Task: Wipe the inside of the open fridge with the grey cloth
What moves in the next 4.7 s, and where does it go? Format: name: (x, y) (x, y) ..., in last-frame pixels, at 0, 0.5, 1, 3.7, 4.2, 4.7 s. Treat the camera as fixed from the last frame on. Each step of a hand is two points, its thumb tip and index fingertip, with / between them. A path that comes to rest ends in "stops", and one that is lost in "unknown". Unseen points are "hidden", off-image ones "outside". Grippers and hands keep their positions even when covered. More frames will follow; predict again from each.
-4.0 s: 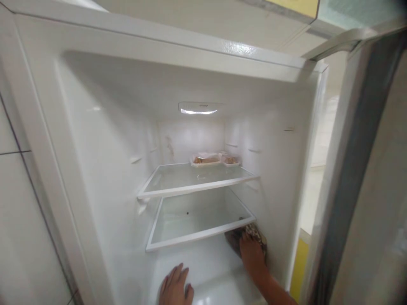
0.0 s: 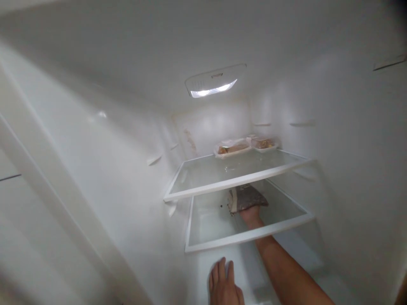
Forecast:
grey patterned cloth: (245, 198) (208, 215) (221, 249) (221, 253) (302, 272) (311, 268)
left hand: (234, 287)/(231, 263) (232, 284)/(230, 263) (233, 281)/(231, 258) (232, 281)/(231, 262) (225, 276)/(224, 264) (222, 242)/(223, 245)
right hand: (250, 192)/(240, 186) (214, 201)/(204, 204) (231, 230)/(220, 226) (231, 237)/(221, 234) (317, 261)/(297, 248) (329, 251)/(309, 245)

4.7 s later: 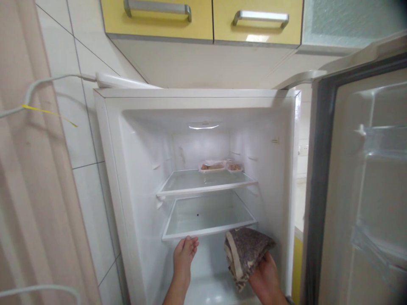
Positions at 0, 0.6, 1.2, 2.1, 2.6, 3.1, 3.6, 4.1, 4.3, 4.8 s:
grey patterned cloth: (246, 254) (222, 216) (214, 221) (209, 214) (193, 222) (193, 226) (188, 223) stops
left hand: (192, 235)/(192, 238) (198, 243)/(201, 247) (204, 235)/(207, 231) (206, 207)/(209, 203) (173, 220)/(171, 216) (165, 223)/(165, 219) (162, 226)/(164, 220) (162, 225)/(166, 220) (163, 226)/(166, 222) (165, 222)/(167, 217)
right hand: (258, 242)/(249, 239) (216, 227)/(215, 214) (229, 212)/(227, 203) (221, 209)/(220, 211) (177, 225)/(176, 223) (218, 222)/(219, 214) (214, 202)/(212, 201) (185, 213)/(187, 222) (174, 213)/(174, 216) (195, 221)/(189, 210)

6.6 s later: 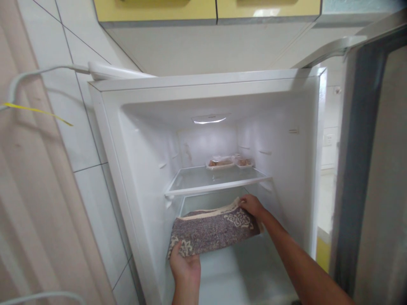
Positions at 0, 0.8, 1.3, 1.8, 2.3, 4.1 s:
grey patterned cloth: (215, 230) (218, 225) (215, 225) (225, 219) (236, 214) (194, 218)
left hand: (184, 240)/(179, 231) (181, 241)/(180, 232) (185, 237)/(184, 234) (207, 207)/(204, 199) (253, 234)/(248, 210) (206, 219)/(206, 215)
right hand: (240, 203)/(238, 203) (185, 224)/(182, 215) (186, 219)/(182, 210) (249, 219)/(245, 213) (269, 261)/(262, 247) (263, 263)/(262, 249)

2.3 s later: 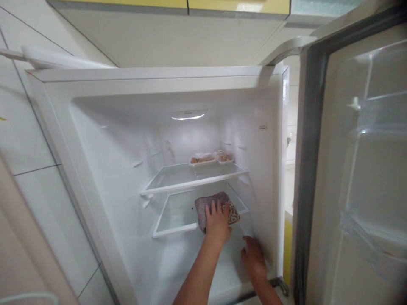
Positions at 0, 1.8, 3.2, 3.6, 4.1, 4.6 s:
grey patterned cloth: (216, 210) (173, 217) (225, 194) (223, 193) (221, 200) (214, 194)
left hand: (232, 227)/(228, 205) (185, 217)/(186, 213) (236, 200)/(234, 191) (233, 200)/(234, 192) (233, 209)/(233, 200) (225, 199)/(224, 190)
right hand: (247, 251)/(242, 238) (242, 253)/(242, 240) (237, 223)/(233, 211) stops

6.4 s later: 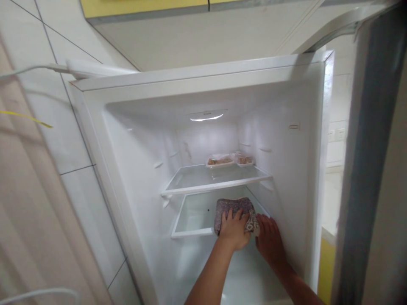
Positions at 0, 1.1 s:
grey patterned cloth: (235, 216) (191, 201)
left hand: (251, 234)/(248, 214) (203, 203)/(202, 195)

